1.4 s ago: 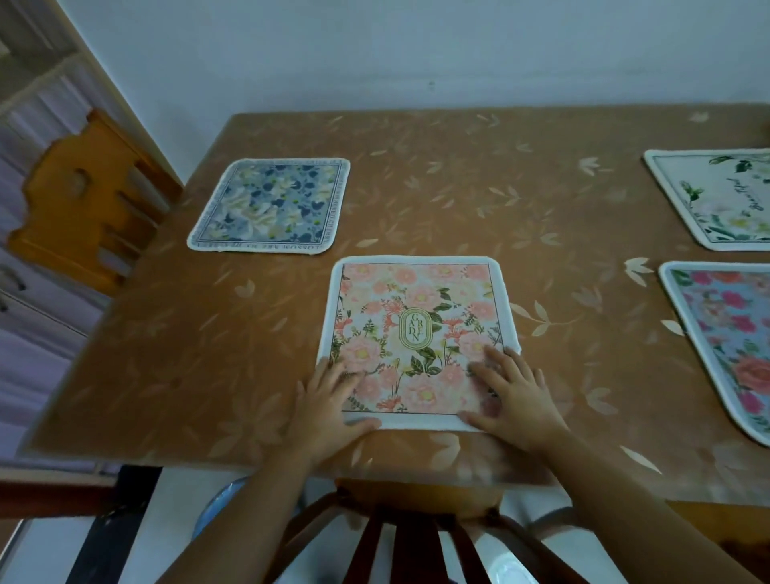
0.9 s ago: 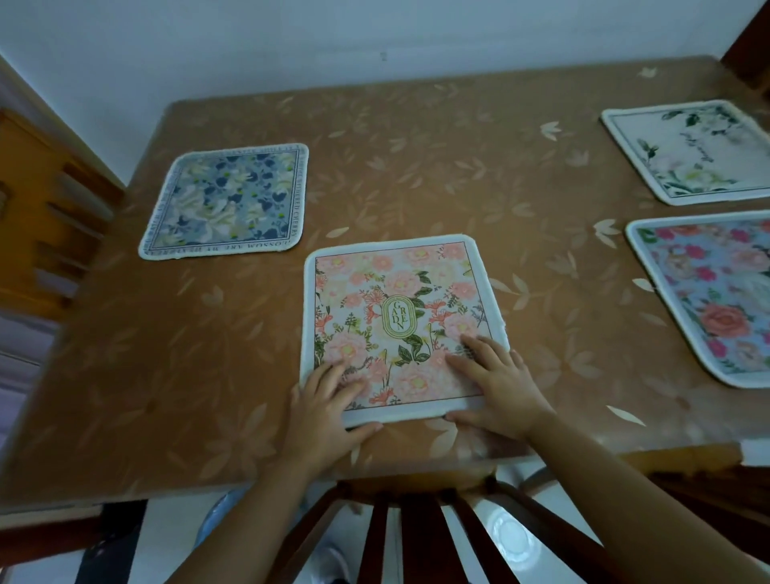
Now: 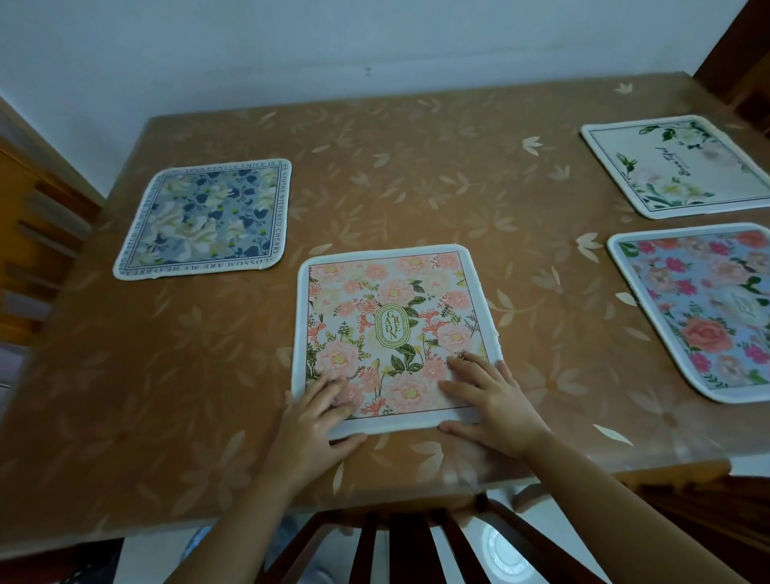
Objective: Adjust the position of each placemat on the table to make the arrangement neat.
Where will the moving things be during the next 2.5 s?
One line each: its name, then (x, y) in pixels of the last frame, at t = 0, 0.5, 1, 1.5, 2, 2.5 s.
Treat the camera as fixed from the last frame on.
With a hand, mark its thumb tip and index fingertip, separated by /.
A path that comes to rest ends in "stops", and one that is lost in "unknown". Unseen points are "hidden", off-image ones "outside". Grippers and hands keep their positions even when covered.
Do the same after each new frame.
peach-pink floral placemat: (392, 328) (393, 327) (387, 328) (375, 330) (372, 331) (378, 338)
left hand: (365, 431)/(358, 406) (356, 435)/(358, 405) (347, 443)/(342, 407) (340, 437)/(334, 403) (355, 420)/(342, 388) (387, 375)/(372, 336)
right hand: (442, 427)/(442, 385) (441, 422)/(444, 380) (439, 432)/(437, 387) (427, 435)/(427, 391) (423, 415)/(422, 378) (443, 371)/(448, 330)

